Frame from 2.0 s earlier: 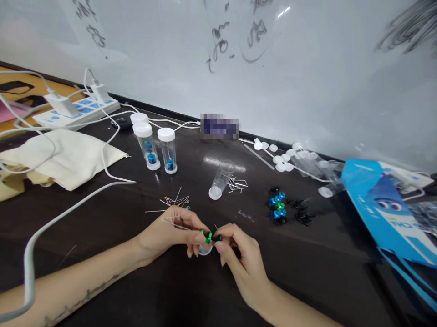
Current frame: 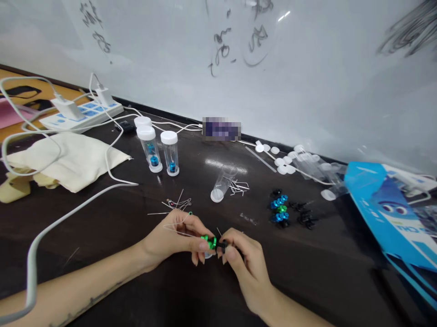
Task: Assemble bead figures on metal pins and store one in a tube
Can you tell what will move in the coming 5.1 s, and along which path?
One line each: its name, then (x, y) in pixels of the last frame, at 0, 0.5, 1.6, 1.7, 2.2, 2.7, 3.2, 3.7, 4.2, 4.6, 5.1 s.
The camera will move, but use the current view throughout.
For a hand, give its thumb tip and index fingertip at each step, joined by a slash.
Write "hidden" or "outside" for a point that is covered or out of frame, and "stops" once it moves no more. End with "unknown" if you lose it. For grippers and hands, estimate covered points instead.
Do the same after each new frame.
right hand: (225, 244)/(223, 260) (225, 243)/(223, 266) (220, 247)/(218, 263) (222, 248)/(221, 267) (220, 255)/(219, 264) (218, 247)/(216, 246) (215, 247)/(215, 247) (212, 252)/(214, 250) (217, 250)/(215, 252) (216, 250)/(220, 255) (216, 249)/(220, 253)

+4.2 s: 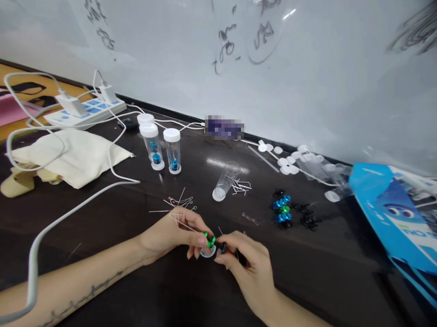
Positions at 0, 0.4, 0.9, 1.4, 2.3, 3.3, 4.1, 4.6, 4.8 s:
right hand: (218, 249)/(217, 251) (217, 249)/(222, 255) (217, 248)/(221, 252) (218, 247)/(225, 258) (220, 246)/(219, 246) (219, 245)/(218, 249) (215, 248)/(218, 243) (214, 248)/(218, 246) (218, 249)/(217, 253)

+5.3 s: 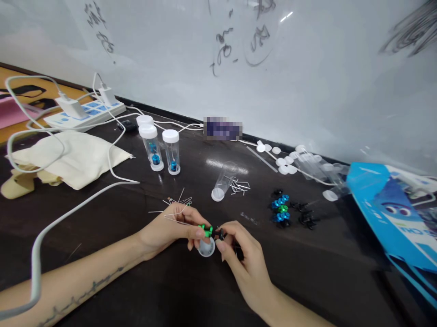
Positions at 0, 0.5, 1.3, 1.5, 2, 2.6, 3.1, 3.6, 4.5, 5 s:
green and black bead figure on metal pins: (210, 232) (211, 236) (211, 239) (211, 236) (212, 239) stops
left hand: (208, 235)/(210, 230) (209, 240)/(212, 234) stops
right hand: (220, 240)/(218, 240) (217, 243)/(217, 239) (217, 245)/(218, 248) (215, 245)/(218, 242) (216, 244)/(217, 247) (217, 245)/(219, 254) (215, 245)/(218, 244) (214, 245)/(218, 245) (214, 246)/(218, 244) (213, 247)/(218, 248)

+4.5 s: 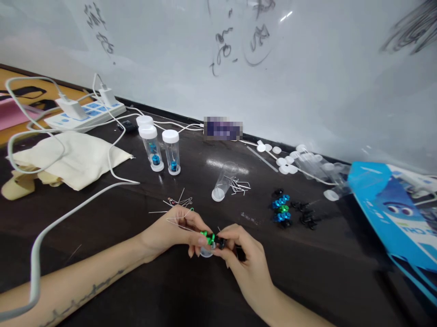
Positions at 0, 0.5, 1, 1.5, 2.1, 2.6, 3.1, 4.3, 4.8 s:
right hand: (215, 246)/(218, 244) (214, 248)/(218, 249) (214, 248)/(218, 249) (215, 250)/(219, 257) (215, 247)/(217, 249) (215, 247)/(219, 247) (215, 247)/(219, 259) (227, 245)/(222, 268) (215, 247)/(219, 253)

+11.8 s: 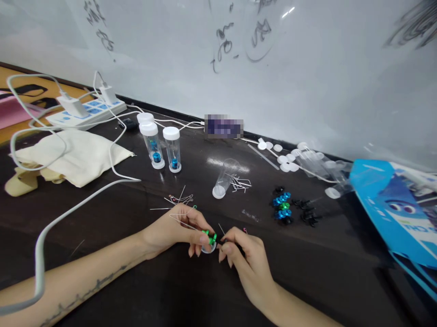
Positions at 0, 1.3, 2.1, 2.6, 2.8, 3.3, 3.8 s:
right hand: (220, 240)/(222, 257) (216, 243)/(219, 241) (215, 244)/(219, 243) (216, 245)/(219, 245) (216, 243)/(219, 245) (215, 244)/(220, 240) (215, 244)/(220, 247)

